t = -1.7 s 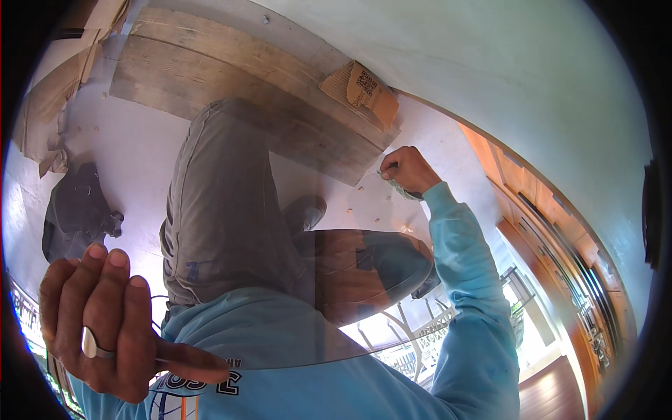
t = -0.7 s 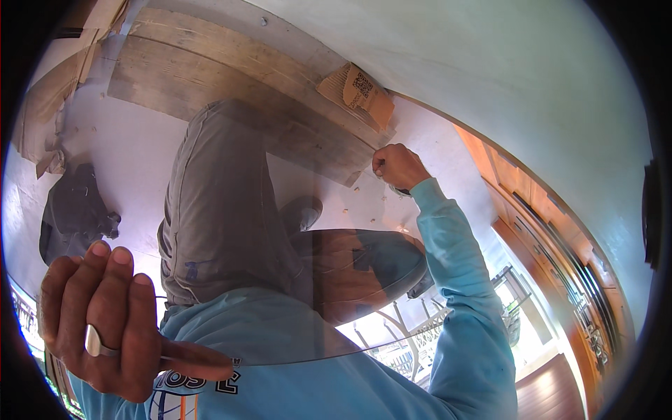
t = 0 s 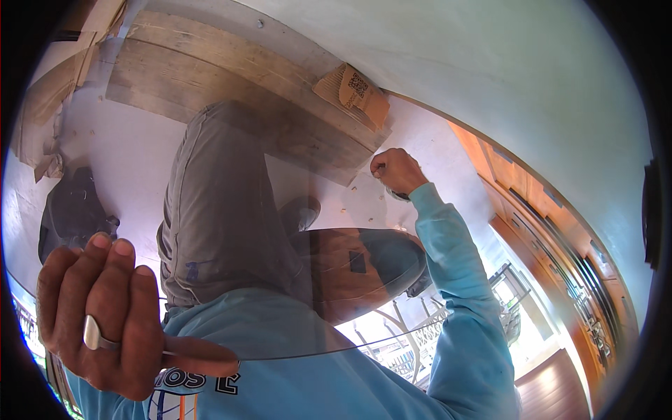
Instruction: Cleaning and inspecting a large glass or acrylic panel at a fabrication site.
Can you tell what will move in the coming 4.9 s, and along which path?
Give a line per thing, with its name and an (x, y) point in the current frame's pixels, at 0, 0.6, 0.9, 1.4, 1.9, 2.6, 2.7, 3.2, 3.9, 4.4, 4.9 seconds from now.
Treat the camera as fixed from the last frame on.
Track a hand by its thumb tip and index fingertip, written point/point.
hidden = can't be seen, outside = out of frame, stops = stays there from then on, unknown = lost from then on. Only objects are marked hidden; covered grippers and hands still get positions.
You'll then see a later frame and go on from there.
large tinted glass panel: (244, 184) (249, 177) (251, 177) (256, 170) (248, 172) (244, 174) (244, 173) (245, 172) (235, 172) (235, 175) (241, 173)
left hand: (226, 372)/(125, 273) (219, 374)/(129, 265) (219, 374)/(131, 266) (204, 357)/(131, 267) (218, 369)/(137, 270) (213, 363)/(138, 264) (204, 353)/(133, 264) (199, 351)/(130, 266) (231, 367)/(136, 272) (219, 363)/(129, 269) (227, 377)/(136, 267)
right hand: (379, 174)/(377, 173) (388, 185)/(385, 183) (388, 184)/(387, 180) (382, 172)/(381, 172) (383, 172)/(383, 169) (379, 173)/(381, 171) (380, 175)/(382, 172) (380, 175)/(380, 171) (382, 171)/(379, 170) (379, 174)/(378, 174) (382, 179)/(381, 180)

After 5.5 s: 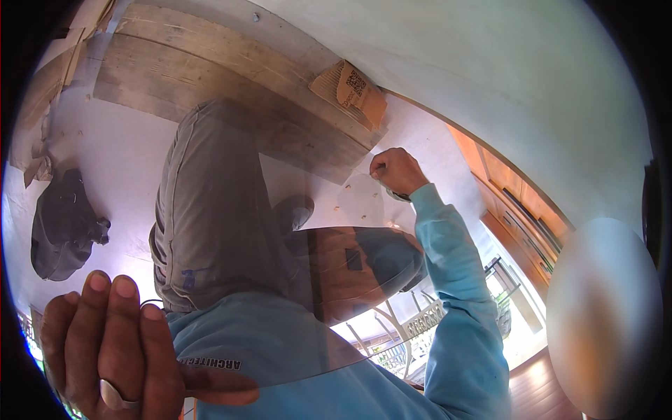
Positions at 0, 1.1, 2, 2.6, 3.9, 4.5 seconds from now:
large tinted glass panel: (238, 188) (234, 188) (234, 194) (217, 215) (367, 204) (364, 191)
crumpled pale green rag: (397, 195) (395, 195) (392, 185) (437, 193) (277, 270) (292, 263)
left hand: (237, 398)/(137, 305) (239, 393)/(134, 301) (239, 386)/(134, 302) (255, 389)/(134, 308) (222, 148)/(132, 95) (230, 130)/(130, 67)
right hand: (377, 177)/(374, 177) (377, 172)/(376, 170) (376, 173)/(376, 169) (428, 178)/(427, 178) (292, 266)/(290, 260) (305, 258)/(304, 254)

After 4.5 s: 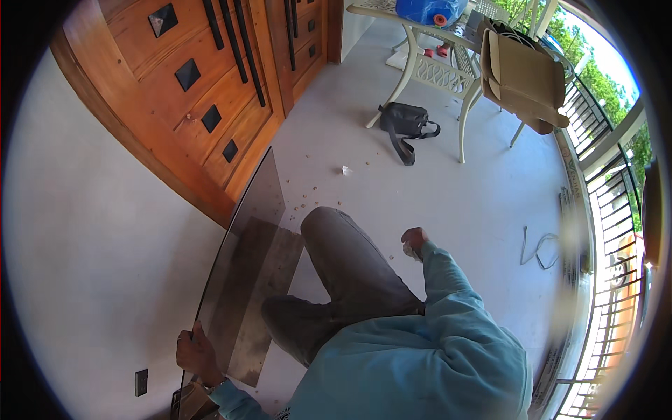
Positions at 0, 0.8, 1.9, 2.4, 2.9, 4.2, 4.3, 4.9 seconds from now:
crumpled pale green rag: (411, 250) (422, 112) hidden hidden hidden (439, 55) (438, 57) (443, 50)
left hand: (196, 321)/(192, 338) (196, 345)/(193, 352) (195, 344)/(195, 355) (194, 340)/(193, 353) (194, 335)/(193, 354) (199, 335)/(196, 353) stops
right hand: (402, 239)/(402, 240) (420, 79)/(421, 84) (443, 19)/(447, 20) (444, 19)/(448, 20) (443, 19)/(448, 18) (446, 38)/(446, 36) (447, 39)/(447, 38) (439, 24)/(450, 21)

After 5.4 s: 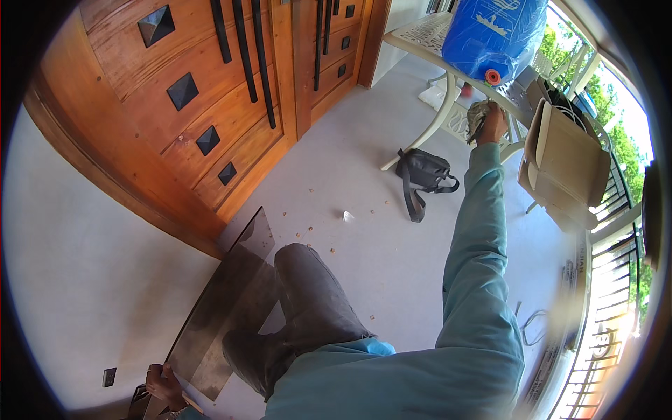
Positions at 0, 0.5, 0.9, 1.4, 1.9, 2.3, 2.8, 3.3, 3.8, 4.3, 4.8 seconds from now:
crumpled pale green rag: (477, 118) (486, 110) (477, 122) (476, 106) (469, 104) (471, 107) (437, 120) (440, 132) (463, 94) stops
right hand: (495, 97)/(491, 98) (487, 78)/(499, 75) (491, 103)/(490, 104) (494, 96)/(489, 90) (480, 100)/(480, 91) (494, 105)/(481, 90) (466, 131)/(460, 114) (468, 127)/(458, 117) (482, 90)/(476, 82) (471, 91)/(471, 87) (467, 86)/(475, 82)

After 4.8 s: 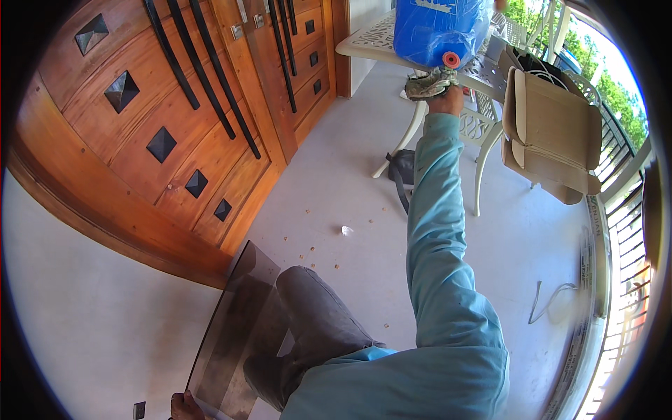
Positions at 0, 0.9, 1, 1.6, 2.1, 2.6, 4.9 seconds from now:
large tinted glass panel: (236, 335) (234, 337) (231, 338) (234, 337) (233, 338) (233, 337) (213, 360)
crumpled pale green rag: (429, 84) (416, 120) (407, 131) (421, 99) (422, 87) (428, 84) hidden
left hand: (187, 391)/(187, 399) (180, 390)/(184, 401) (177, 392)/(181, 402) (182, 392)/(182, 400) (181, 391)/(180, 396) (183, 390)/(183, 395) (201, 390)/(195, 402)
right hand: (427, 76)/(435, 70) (456, 115)/(435, 98) (445, 121)/(425, 108) (446, 88)/(435, 79) (443, 80)/(438, 72) (439, 78)/(439, 70) (454, 42)/(468, 45)

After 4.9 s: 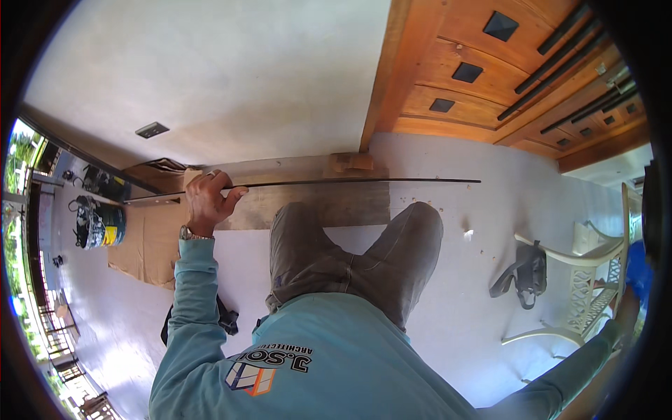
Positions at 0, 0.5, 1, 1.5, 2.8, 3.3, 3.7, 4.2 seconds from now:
large tinted glass panel: (299, 183) (278, 201) (268, 201) (263, 203) (259, 202) (251, 204) stops
crumpled pale green rag: hidden hidden (427, 179) (403, 202) (392, 193) (395, 202) (393, 200) (395, 196)
left hand: (249, 188)/(226, 188) (258, 228)/(228, 220) (263, 255)/(234, 238) (265, 267)/(238, 248) (266, 266)/(240, 249) (264, 262)/(239, 248) stops
right hand: (633, 284)/(631, 295) (581, 206)/(582, 206) (414, 171)/(420, 165) (398, 200)/(399, 199) (396, 197)/(389, 197) stops

